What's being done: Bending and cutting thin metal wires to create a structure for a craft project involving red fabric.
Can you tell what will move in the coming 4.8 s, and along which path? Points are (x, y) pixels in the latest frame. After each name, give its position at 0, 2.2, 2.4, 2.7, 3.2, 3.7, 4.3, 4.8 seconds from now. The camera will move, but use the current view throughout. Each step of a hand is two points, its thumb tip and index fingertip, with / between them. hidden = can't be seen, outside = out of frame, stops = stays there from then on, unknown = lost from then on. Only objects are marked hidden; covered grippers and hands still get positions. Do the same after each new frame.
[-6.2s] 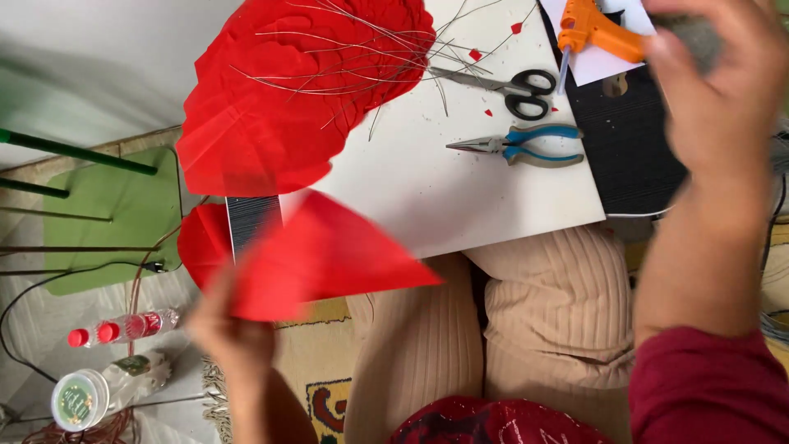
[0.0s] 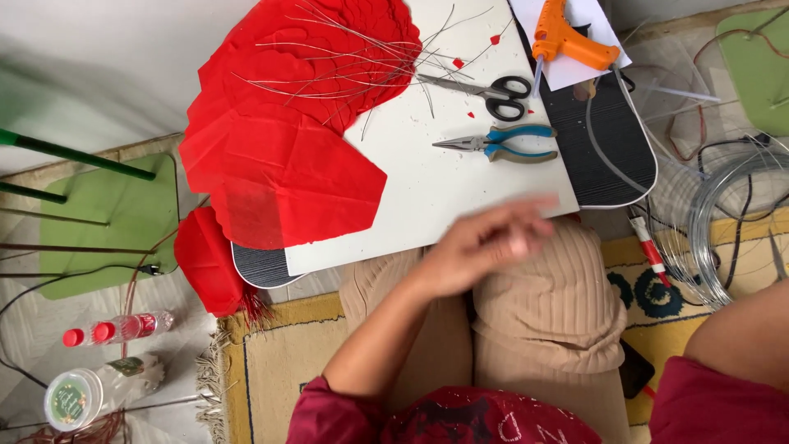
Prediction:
long thin metal wire: hidden (247, 265) (208, 269) (392, 338) (504, 352) (454, 271) (459, 228) (463, 224)
left hand: (522, 246)/(549, 198) (240, 249)/(290, 255) (195, 262)/(245, 277) (320, 277)/(359, 306) (455, 362)/(473, 371) (479, 205)/(498, 235) (364, 42)/(383, 19) (375, 49)/(380, 53)

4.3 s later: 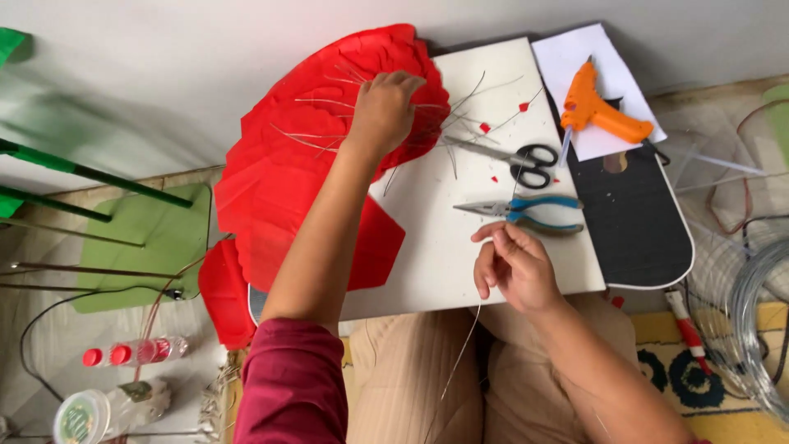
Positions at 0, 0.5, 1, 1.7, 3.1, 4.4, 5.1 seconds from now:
long thin metal wire: (481, 296) (485, 292) (480, 294) (482, 298) (482, 302) (441, 298) (464, 283)
short thin metal wire: hidden hidden hidden hidden (390, 157) (412, 182) (431, 195)
left hand: (399, 99)/(420, 78) (410, 103)/(414, 108) (402, 106)/(409, 113) (407, 102)/(415, 101) (424, 112)/(444, 84) (402, 105)/(408, 88) (440, 129)/(444, 119)
right hand: (499, 232)/(476, 242) (498, 232)/(477, 243) (495, 232)/(475, 243) (496, 233)/(476, 243) (498, 233)/(477, 244) (421, 228)/(421, 248) (443, 213)/(440, 234)

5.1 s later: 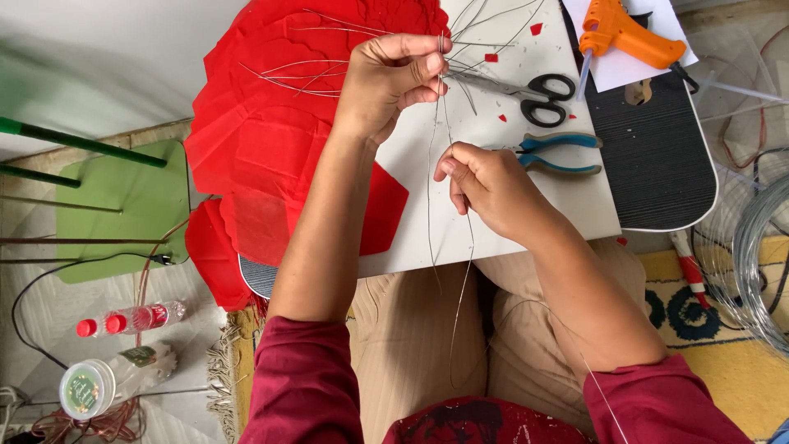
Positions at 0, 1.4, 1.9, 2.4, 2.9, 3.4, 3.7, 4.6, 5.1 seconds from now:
long thin metal wire: (471, 241) (443, 251) (437, 250) (415, 248) (411, 261) (422, 254) (437, 257) (437, 247) (446, 219)
short thin metal wire: (432, 142) (437, 136) (438, 137) (399, 135) (376, 133) (377, 132) (368, 132) (365, 125) (429, 104)
left hand: (441, 58)/(445, 45) (455, 67)/(454, 52) (460, 72)/(457, 66) (385, 37)/(382, 32) (343, 39)/(338, 37) (335, 45)/(328, 40) (324, 51)/(311, 50) (308, 32)/(300, 28) (437, 83)/(439, 78)
right hand: (446, 162)/(442, 186) (459, 126)/(441, 123) (447, 115)/(432, 128) (408, 171)/(405, 191) (403, 208)/(399, 224) (415, 213)/(397, 206) (419, 228)/(387, 193) (421, 211)/(405, 215) (441, 175)/(426, 173)

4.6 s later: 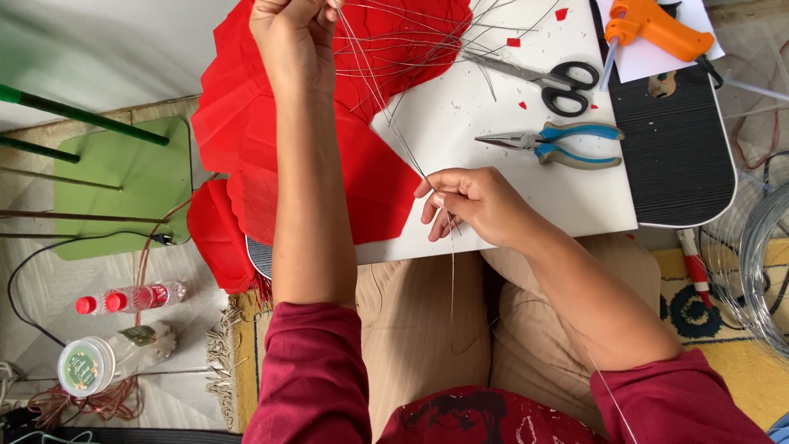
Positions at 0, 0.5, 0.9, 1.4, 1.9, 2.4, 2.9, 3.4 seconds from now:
long thin metal wire: (451, 234) (462, 206) (470, 187) (490, 177) (552, 169) (594, 159) (586, 117) (489, 96)
short thin metal wire: (383, 105) (451, 86) (456, 73) (448, 61) (449, 41) (391, 62) (403, 72) (371, 85)
left hand: (328, 4)/outside (462, 63)/(464, 59) (469, 42)/(459, 75) (454, 19)/(452, 54) (524, 45)/outside (498, 85)/(523, 85) (529, 98)/(560, 100) (474, 81)/(505, 70)
right hand: (436, 197)/(419, 201) (458, 161)/(443, 159) (475, 150)/(456, 139) (493, 141)/(465, 118) (566, 92)/(517, 92) (553, 108)/(542, 103) (630, 114)/(602, 110) (606, 164)/(615, 143)

